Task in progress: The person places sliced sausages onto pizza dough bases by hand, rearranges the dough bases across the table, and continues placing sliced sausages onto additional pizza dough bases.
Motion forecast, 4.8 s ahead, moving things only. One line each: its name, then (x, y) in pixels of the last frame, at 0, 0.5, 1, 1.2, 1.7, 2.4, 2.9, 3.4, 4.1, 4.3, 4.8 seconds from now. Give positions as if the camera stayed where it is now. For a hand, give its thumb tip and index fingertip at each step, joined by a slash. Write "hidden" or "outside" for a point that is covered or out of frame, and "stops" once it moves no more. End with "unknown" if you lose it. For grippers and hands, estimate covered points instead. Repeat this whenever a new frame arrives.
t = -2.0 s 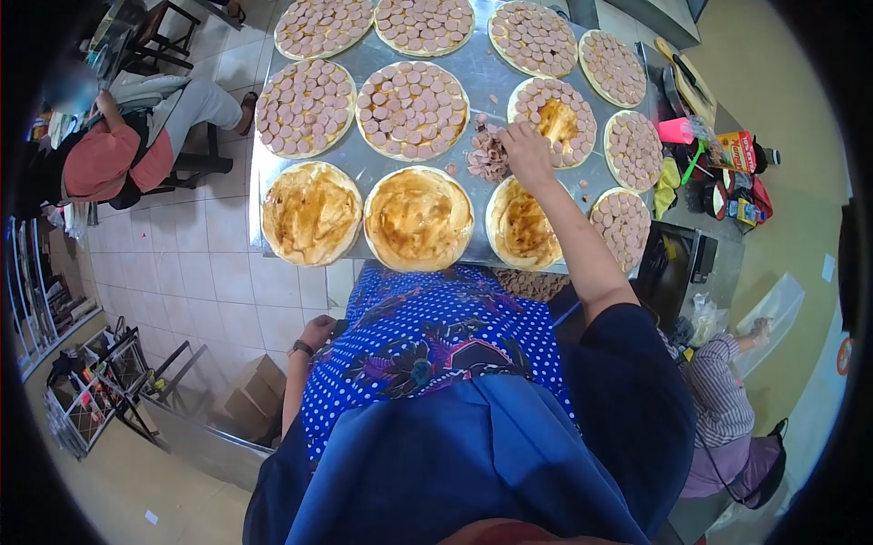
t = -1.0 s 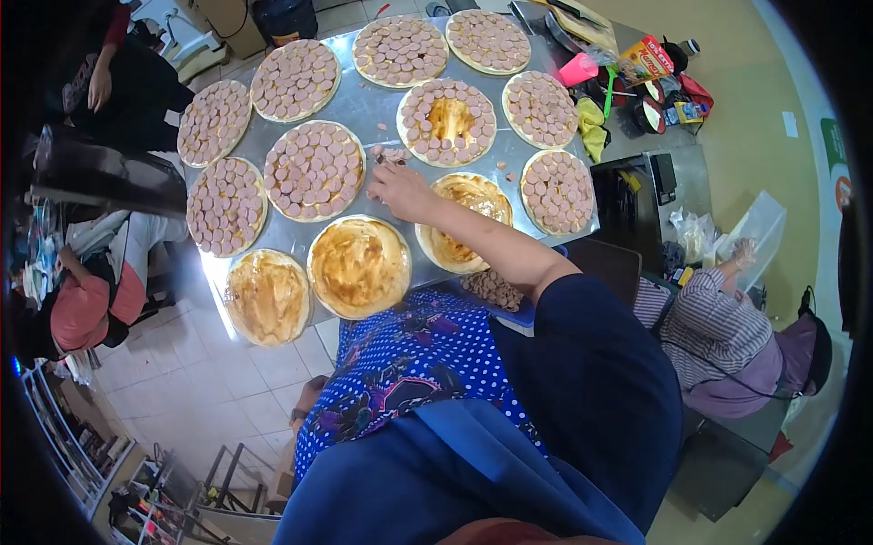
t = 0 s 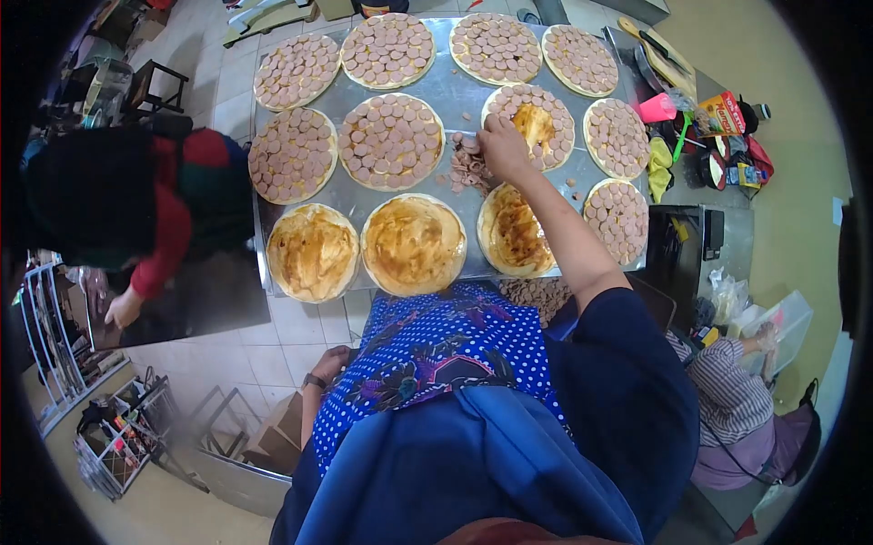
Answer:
handful of sausage slices: (467, 163) (467, 163) (467, 163) (467, 163) (467, 163) (467, 163) (467, 163) (461, 168) (457, 168) (456, 164) (579, 169)
left hand: (351, 356)/(357, 353) (353, 359)/(354, 358) (348, 351)/(351, 351) (348, 352)/(351, 353) (348, 354)/(351, 354) (354, 370)/(355, 366) (324, 374)/(325, 370) (330, 390)/(332, 389) (336, 346)/(338, 343) (335, 349)/(336, 345) (337, 354)/(338, 352)
right hand: (488, 146)/(486, 143) (498, 149)/(500, 143) (547, 148)/(550, 145) (551, 147)/(555, 145) (551, 152)/(548, 148) (593, 190)/(592, 183) (471, 150)/(464, 140) (463, 162)/(465, 156) (457, 174)/(453, 166) (460, 167)/(455, 162) (574, 159)/(572, 157)

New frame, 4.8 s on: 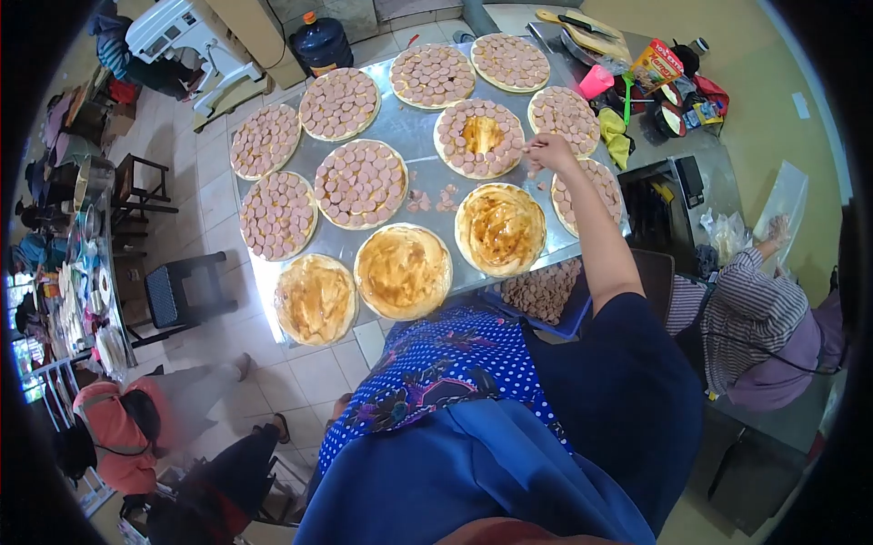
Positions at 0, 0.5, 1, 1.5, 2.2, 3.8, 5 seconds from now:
left hand: (360, 393)/(360, 392) (361, 392)/(362, 392) (369, 406)/(370, 405) (376, 416)/(375, 415) (368, 406)/(368, 406) (367, 404)/(368, 403) (360, 391)/(360, 390)
right hand: (524, 151)/(523, 150) (547, 156)/(544, 148) (474, 168)/(463, 159) (403, 213)/(406, 195) (437, 181)/(433, 178) (425, 212)/(420, 209) (539, 161)/(538, 160)

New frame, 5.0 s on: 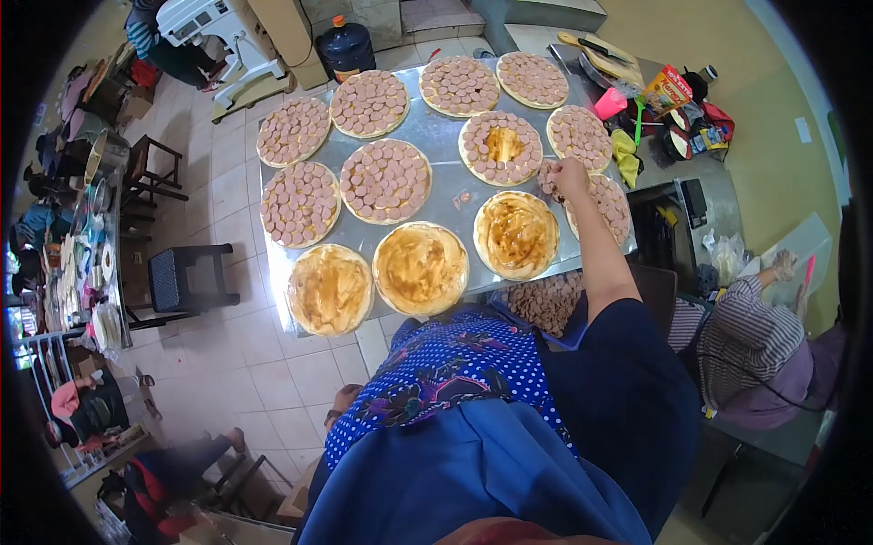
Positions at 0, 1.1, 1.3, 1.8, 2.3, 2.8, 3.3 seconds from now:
small bunch of sausage slices: (461, 200) (461, 200) (461, 200) (461, 200) (454, 196) (510, 165) (562, 181)
right hand: (556, 172)/(555, 172) (457, 208)/(455, 207) (452, 204)/(452, 199) (473, 187)/(473, 185) (453, 195)/(452, 194) (511, 171)/(512, 173) (566, 175)/(563, 175)

